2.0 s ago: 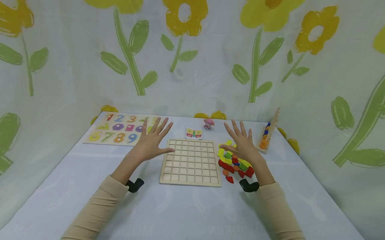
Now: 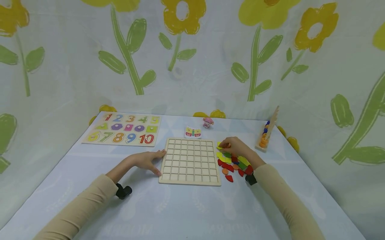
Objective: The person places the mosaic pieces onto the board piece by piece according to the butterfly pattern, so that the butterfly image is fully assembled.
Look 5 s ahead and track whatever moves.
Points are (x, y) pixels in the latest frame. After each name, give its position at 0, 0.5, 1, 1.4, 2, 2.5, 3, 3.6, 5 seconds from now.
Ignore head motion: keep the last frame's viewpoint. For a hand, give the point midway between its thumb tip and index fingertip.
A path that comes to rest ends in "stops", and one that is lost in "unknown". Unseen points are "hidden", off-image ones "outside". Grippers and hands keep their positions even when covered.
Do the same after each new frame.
yellow mosaic tile: hidden (219, 148) (218, 148) (217, 142) (192, 143) (179, 146) (170, 147) stops
right hand: (219, 150) (217, 150) (215, 150) (214, 145) (189, 145) (175, 148) (168, 147) (169, 147) (208, 150)

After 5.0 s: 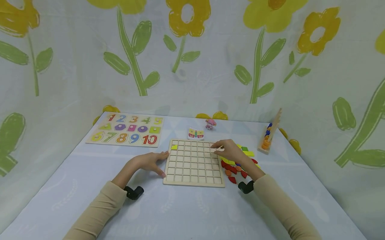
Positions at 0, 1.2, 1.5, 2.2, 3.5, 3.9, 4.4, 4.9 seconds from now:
yellow mosaic tile: hidden (223, 155) (223, 151) (203, 145) (179, 147) stops
right hand: (211, 151) (220, 157) (220, 152) (199, 145) (177, 148) (178, 148) (183, 146) (197, 149)

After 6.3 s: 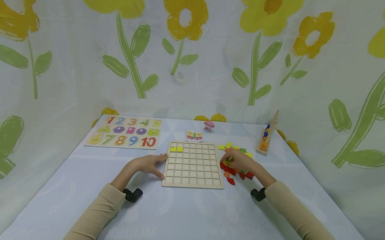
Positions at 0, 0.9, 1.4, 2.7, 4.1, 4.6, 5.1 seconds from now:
yellow curved mosaic tile: (226, 163) (224, 159) (224, 157) (193, 148) (185, 150) stops
right hand: (222, 164) (221, 162) (221, 159) (191, 148) (184, 150) (185, 149) (199, 149)

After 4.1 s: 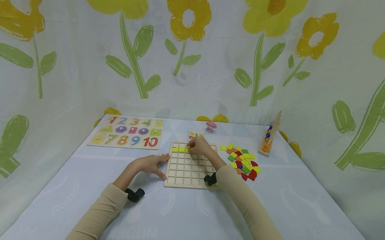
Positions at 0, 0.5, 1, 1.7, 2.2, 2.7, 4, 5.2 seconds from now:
orange round mosaic tile: hidden hidden hidden hidden (233, 148) (232, 146) (200, 151) (195, 150)
right hand: (186, 150) (187, 150) (201, 150) (223, 152) (227, 152) (228, 151) (198, 150) (192, 151)

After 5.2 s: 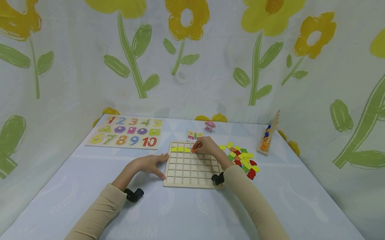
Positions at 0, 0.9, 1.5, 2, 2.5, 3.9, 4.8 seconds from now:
yellow curved mosaic tile: hidden hidden hidden hidden hidden (247, 157) (224, 151)
right hand: (191, 151) (207, 147) (219, 155) (230, 159) (241, 162) (245, 161) (222, 151)

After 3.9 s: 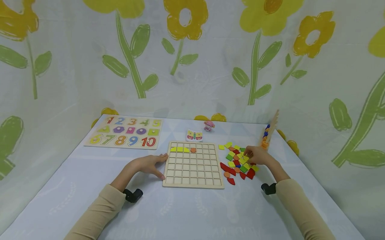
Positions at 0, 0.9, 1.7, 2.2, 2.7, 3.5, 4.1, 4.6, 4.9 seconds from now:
yellow curved mosaic tile: (246, 157) (223, 150) (201, 150) stops
right hand: (245, 161) (221, 151) (201, 149) (199, 150) (200, 150) (226, 148) (236, 147) stops

